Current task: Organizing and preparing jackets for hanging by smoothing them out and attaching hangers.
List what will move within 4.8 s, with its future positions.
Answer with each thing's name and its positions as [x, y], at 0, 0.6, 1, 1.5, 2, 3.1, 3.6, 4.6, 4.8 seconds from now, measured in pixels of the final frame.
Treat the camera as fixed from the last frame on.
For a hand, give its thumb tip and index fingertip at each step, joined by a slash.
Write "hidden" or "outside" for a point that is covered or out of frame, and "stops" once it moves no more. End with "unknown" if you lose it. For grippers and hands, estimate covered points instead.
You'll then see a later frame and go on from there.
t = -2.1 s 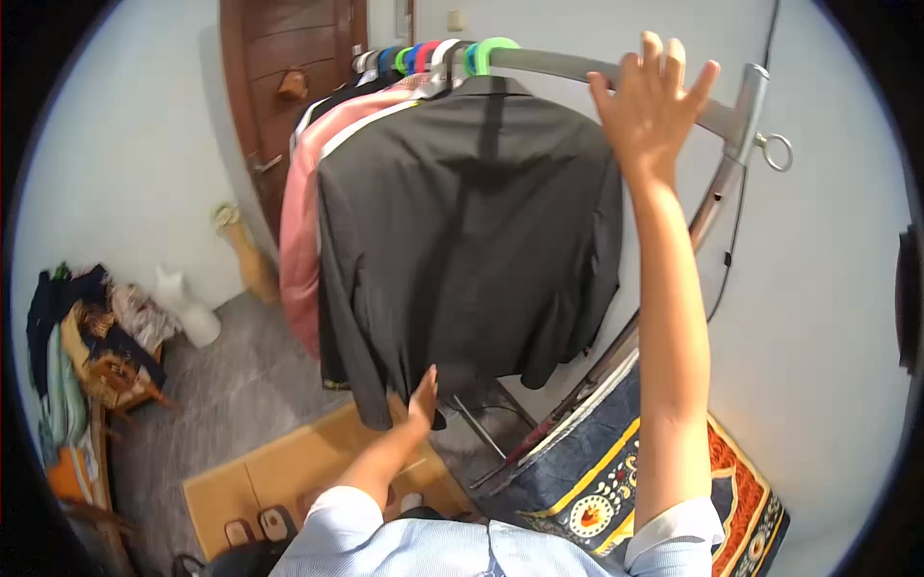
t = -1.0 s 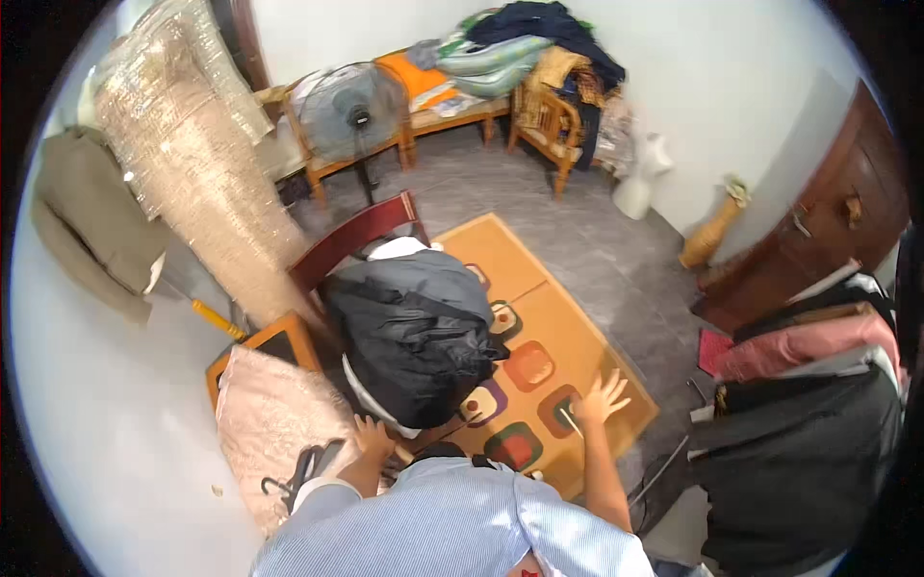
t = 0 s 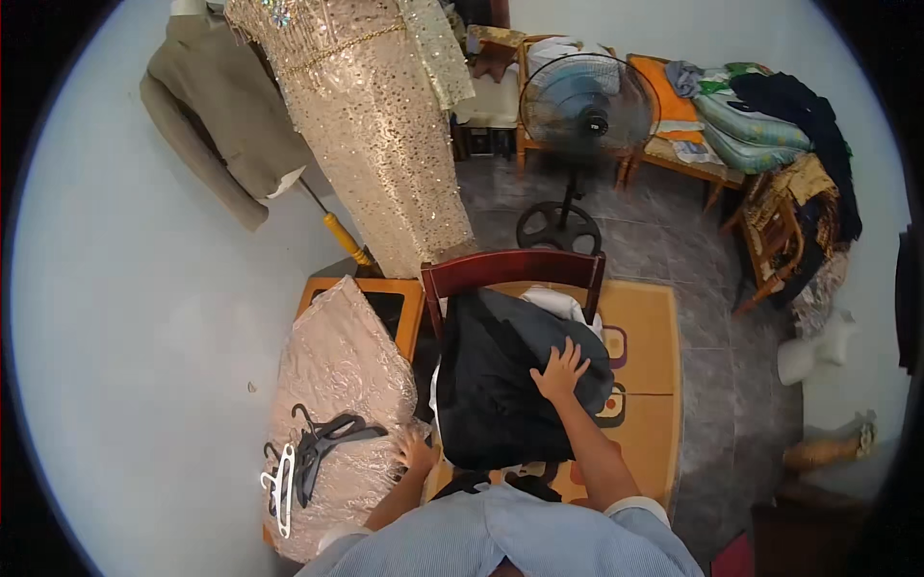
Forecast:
gray blazer with black lapels: [513, 375] [507, 381] [516, 392] [533, 412] [549, 500] outside outside outside outside
left hand: [439, 447]/[413, 429] [428, 501]/[404, 496] [455, 424]/[437, 398] [490, 416]/[489, 408] [502, 466]/[536, 465] outside outside outside unknown
right hand: [533, 371]/[556, 349] [536, 368]/[539, 360] [580, 394]/[580, 384] [607, 452]/[600, 430] [603, 556]/[610, 548] outside outside outside outside

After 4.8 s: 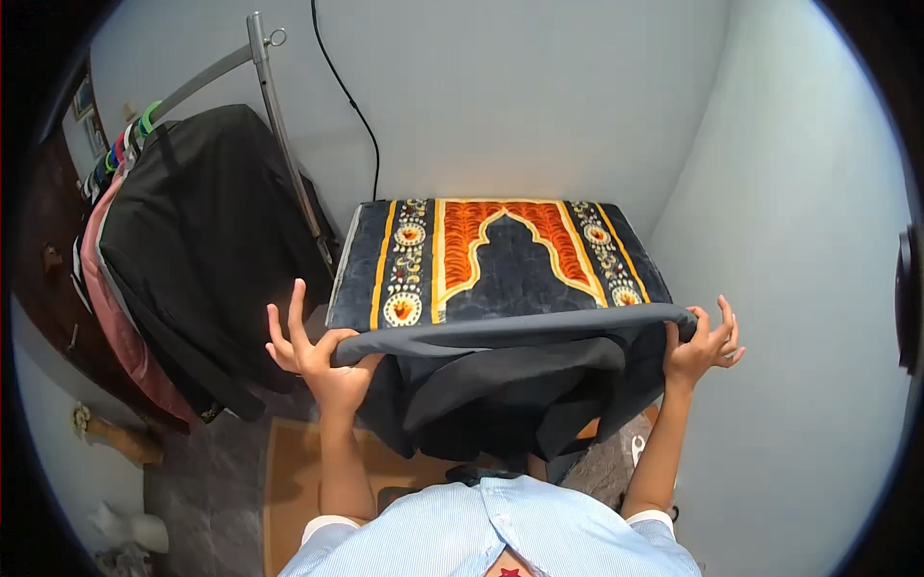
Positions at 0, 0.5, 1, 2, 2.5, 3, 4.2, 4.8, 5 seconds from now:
gray blazer with black lapels: [513, 375] [530, 252] [510, 220] [507, 281] [502, 267] [504, 282] [504, 278] [503, 250] [505, 269]
left hand: [386, 342]/[358, 346] [372, 194]/[348, 191] [408, 135]/[384, 132] [438, 217]/[425, 211] [388, 293]/[366, 284] [363, 334]/[361, 340] [420, 216]/[402, 200] [415, 182]/[405, 184] [418, 200]/[410, 197]
right hand: [665, 313]/[691, 312] [675, 189]/[697, 186] [622, 143]/[643, 138] [573, 222]/[581, 214] [614, 272]/[637, 263] [648, 321]/[657, 322] [583, 224]/[595, 207] [597, 182]/[601, 184] [589, 204]/[592, 203]

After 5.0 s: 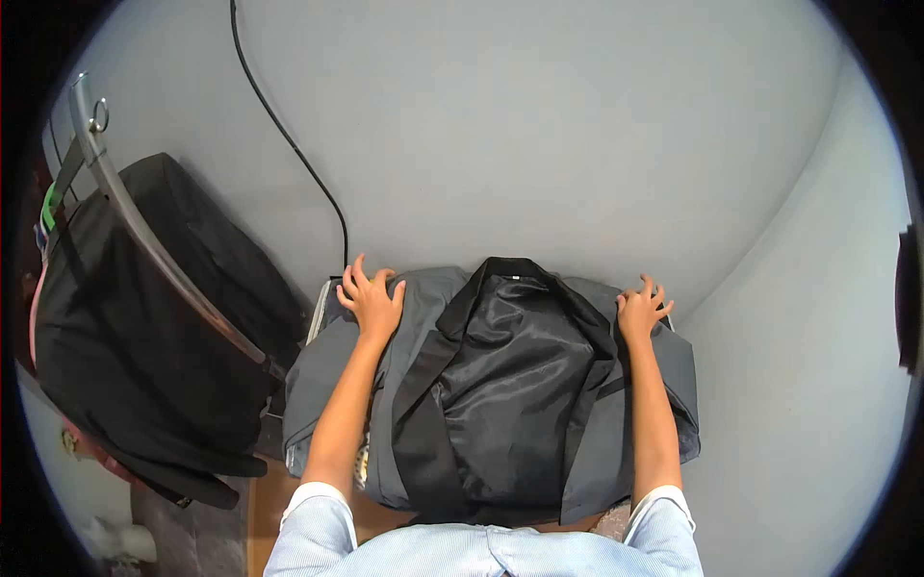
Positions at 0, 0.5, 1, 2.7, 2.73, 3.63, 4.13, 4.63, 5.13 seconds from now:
gray blazer with black lapels: [505, 389] [504, 397] [528, 408] [502, 414] [503, 412] [504, 392] [510, 396] [525, 407] [523, 404]
left hand: [400, 285]/[390, 279] [414, 431]/[394, 429] [529, 453]/[498, 437] [366, 480]/[356, 472] [366, 471]/[354, 462] [403, 291]/[392, 278] [488, 305]/[477, 268] [557, 320]/[571, 308] [528, 275]/[533, 277]
right hand: [620, 301]/[624, 299] [549, 447]/[583, 436] [575, 464]/[581, 465] [533, 395]/[535, 385] [527, 389]/[531, 381] [484, 318]/[505, 308] [550, 471]/[585, 467] [551, 494]/[578, 492] [555, 518]/[561, 525]

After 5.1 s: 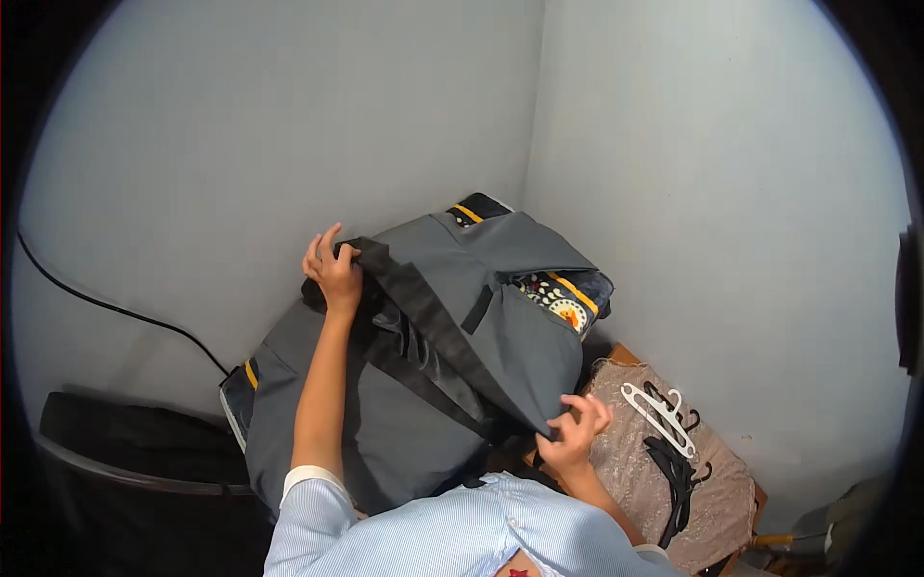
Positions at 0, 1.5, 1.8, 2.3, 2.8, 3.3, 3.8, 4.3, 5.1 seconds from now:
gray blazer with black lapels: [426, 361] [419, 363] [423, 366] [435, 360] [442, 355] [442, 356] [420, 363] [411, 372] [414, 372]
left hand: [353, 257]/[356, 256] [376, 332]/[352, 306] [378, 306]/[387, 282] [370, 264]/[374, 255] [397, 255]/[385, 247] [418, 279]/[420, 264] [350, 350]/[368, 336] [345, 351]/[355, 333] [365, 365]/[386, 343]
right hand: [541, 428]/[551, 429] [467, 439]/[469, 403] [496, 433]/[513, 400] [554, 425]/[562, 423] [603, 379]/[607, 384] [544, 391]/[555, 376] [480, 441]/[494, 433] [471, 452]/[489, 451] [469, 468]/[484, 453]

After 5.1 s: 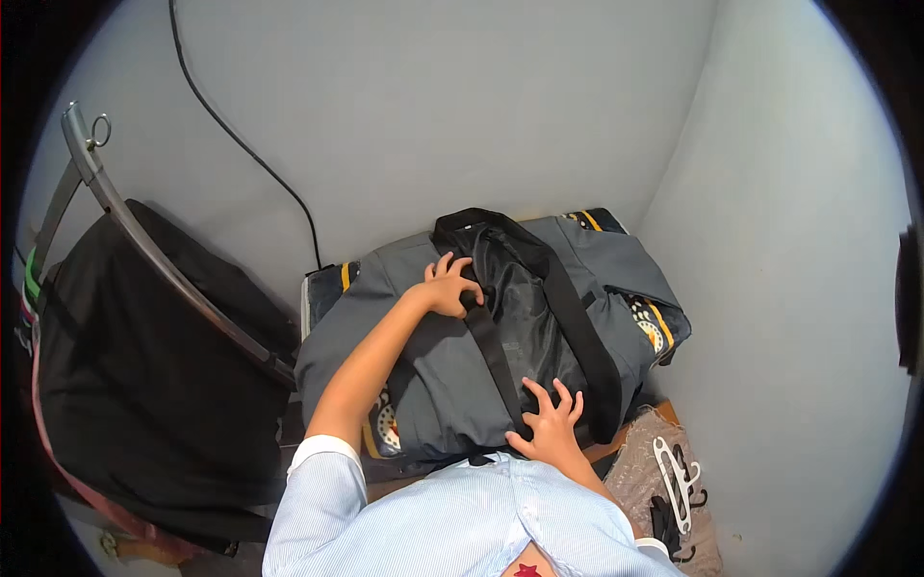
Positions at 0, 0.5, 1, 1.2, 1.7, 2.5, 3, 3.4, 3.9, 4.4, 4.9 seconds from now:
left hand: [453, 310]/[480, 299] [457, 289]/[461, 286] [389, 308]/[398, 297] [442, 340]/[423, 316] [458, 463]/[430, 466] [467, 502]/[459, 504] [456, 506]/[434, 503] [465, 418]/[428, 398] [382, 429]/[341, 427] [345, 416]/[312, 409] [434, 370]/[412, 333]
right hand: [511, 437]/[529, 429] [525, 426]/[540, 425] [456, 460]/[466, 447] [468, 463]/[469, 455] [532, 437]/[527, 434] [437, 388]/[422, 362] stops

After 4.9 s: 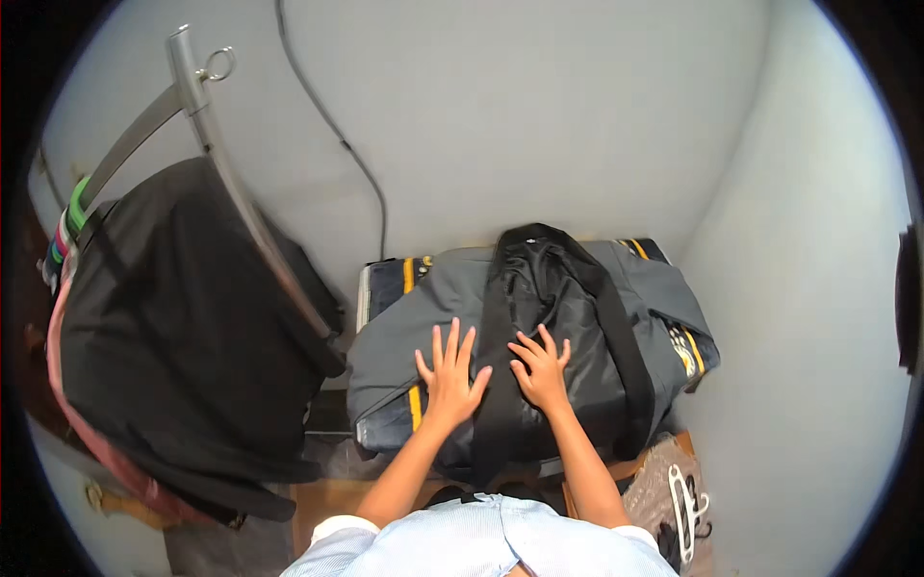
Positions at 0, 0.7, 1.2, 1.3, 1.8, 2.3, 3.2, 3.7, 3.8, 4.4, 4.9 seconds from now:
dark gray plastic suit hanger: [667, 545] [667, 545] [667, 545] [667, 545] [667, 545] [667, 545] [667, 545] [667, 545] [667, 545] outside outside
left hand: [487, 369]/[470, 331] [497, 308]/[472, 277] unknown
right hand: [513, 363]/[513, 347] [577, 335]/[581, 313] [668, 319]/[681, 306] [688, 324]/[699, 320] [647, 383]/[655, 362] [630, 479]/[666, 465] outside outside outside outside outside

